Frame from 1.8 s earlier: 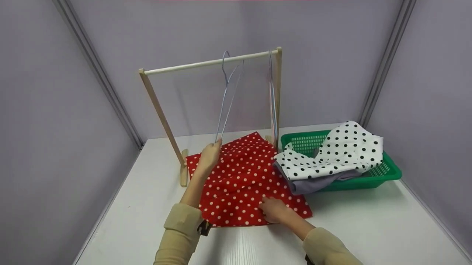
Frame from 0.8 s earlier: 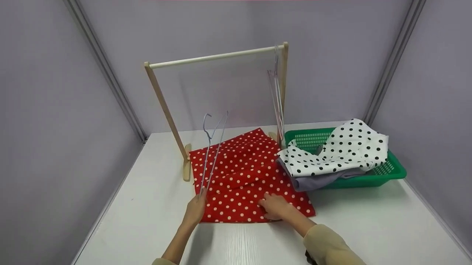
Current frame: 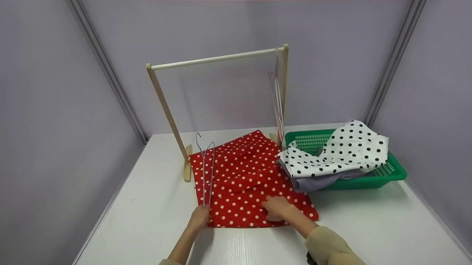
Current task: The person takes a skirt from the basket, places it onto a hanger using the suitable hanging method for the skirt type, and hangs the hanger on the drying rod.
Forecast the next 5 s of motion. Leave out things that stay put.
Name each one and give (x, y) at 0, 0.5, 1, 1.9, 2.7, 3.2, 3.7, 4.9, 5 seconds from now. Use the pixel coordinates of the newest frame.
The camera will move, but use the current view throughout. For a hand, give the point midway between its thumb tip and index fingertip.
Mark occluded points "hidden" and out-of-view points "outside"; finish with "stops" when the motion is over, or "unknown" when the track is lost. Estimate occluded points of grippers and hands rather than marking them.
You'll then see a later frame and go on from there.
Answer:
light blue wire hanger: (204, 158) (208, 155) (194, 161) (190, 168) (193, 169) (206, 165) (210, 167) (229, 166) (232, 166)
red polka-dot skirt: (247, 184) (247, 184) (246, 184) (246, 184) (258, 174) (254, 176) (251, 181) stops
left hand: (209, 209) (209, 195) (198, 202) (195, 212) (200, 212) (214, 214) (215, 216) (208, 193) (208, 191)
right hand: (265, 214) (265, 214) (250, 216) (218, 220) (234, 186) (224, 196) (220, 206) (229, 181) (232, 181)

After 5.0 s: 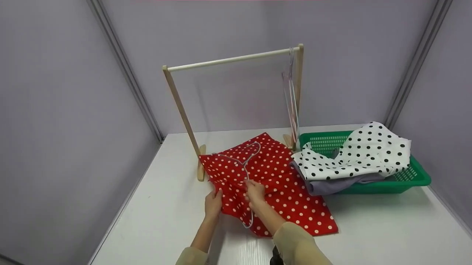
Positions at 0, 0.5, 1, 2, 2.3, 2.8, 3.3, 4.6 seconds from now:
light blue wire hanger: (244, 166) (252, 166) (240, 168) (238, 172) (237, 173) (241, 173) (243, 172) (263, 166)
red polka-dot skirt: (265, 184) (266, 183) (264, 183) (262, 191) (263, 191) (264, 191) (264, 191) (255, 195)
left hand: (221, 190) (217, 191) (219, 196) (221, 199) (221, 193) (216, 194) (219, 177) (208, 183)
right hand: (244, 181) (252, 182) (242, 173) (236, 171) (235, 174) (238, 172) (241, 173) (261, 166)

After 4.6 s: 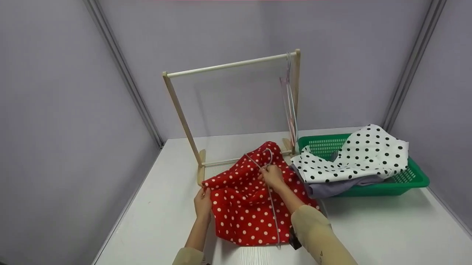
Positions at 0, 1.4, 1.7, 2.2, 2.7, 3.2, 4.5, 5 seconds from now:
light blue wire hanger: (263, 169) (263, 157) (260, 161) (258, 165) (249, 167) (249, 162) (247, 150) (244, 155)
red polka-dot skirt: (254, 199) (253, 196) (253, 195) (250, 190) (257, 187) (255, 185) stops
left hand: (208, 187) (211, 207) (210, 203) (259, 204) (254, 199) (253, 191) (248, 188) (244, 190)
right hand: (260, 170) (260, 159) (257, 164) (254, 163) (266, 194) (260, 199) (247, 219) (260, 168)

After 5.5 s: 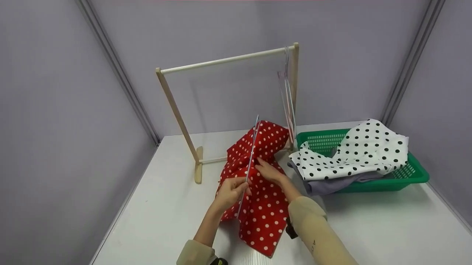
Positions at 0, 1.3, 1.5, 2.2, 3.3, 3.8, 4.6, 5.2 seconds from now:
light blue wire hanger: (253, 147) (244, 148) (243, 146) (240, 143) (215, 115) (194, 95) (184, 96) (184, 99)
red polka-dot skirt: (257, 183) (253, 179) (252, 178) (253, 176) (233, 157) (218, 143) (214, 143) (214, 145)
left hand: (248, 185) (246, 177) (244, 176) (241, 174) (219, 144) (203, 121) (194, 122) (192, 124)
right hand: (255, 161) (261, 202) (259, 209) (274, 192) (321, 179) stops

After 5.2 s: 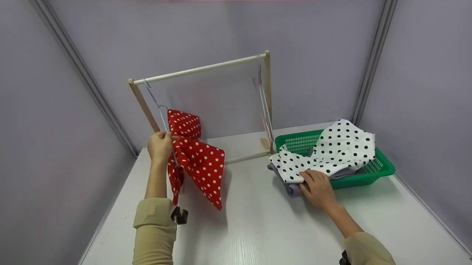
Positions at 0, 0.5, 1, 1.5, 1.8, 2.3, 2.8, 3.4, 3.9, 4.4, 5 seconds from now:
light blue wire hanger: (160, 109) (159, 109) (158, 110) (158, 109) (156, 108) (149, 109) stops
red polka-dot skirt: (193, 153) (191, 154) (191, 156) (191, 157) (188, 157) (184, 158) (182, 160) (183, 163) (179, 164) (179, 165) (168, 167)
left hand: (170, 134) (170, 138) (172, 148) (169, 152) (163, 152) (153, 151) (147, 153) (147, 157) (142, 158) (140, 155) (165, 150)

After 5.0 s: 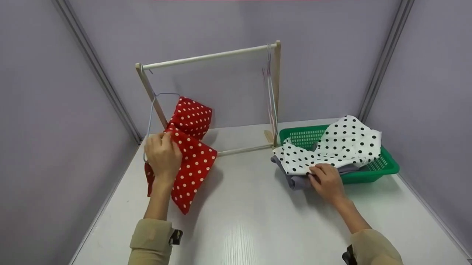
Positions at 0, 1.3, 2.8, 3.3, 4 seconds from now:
left hand: (170, 136) (292, 172) (290, 159) (293, 158) (291, 150)
right hand: (310, 172) (363, 176) stops

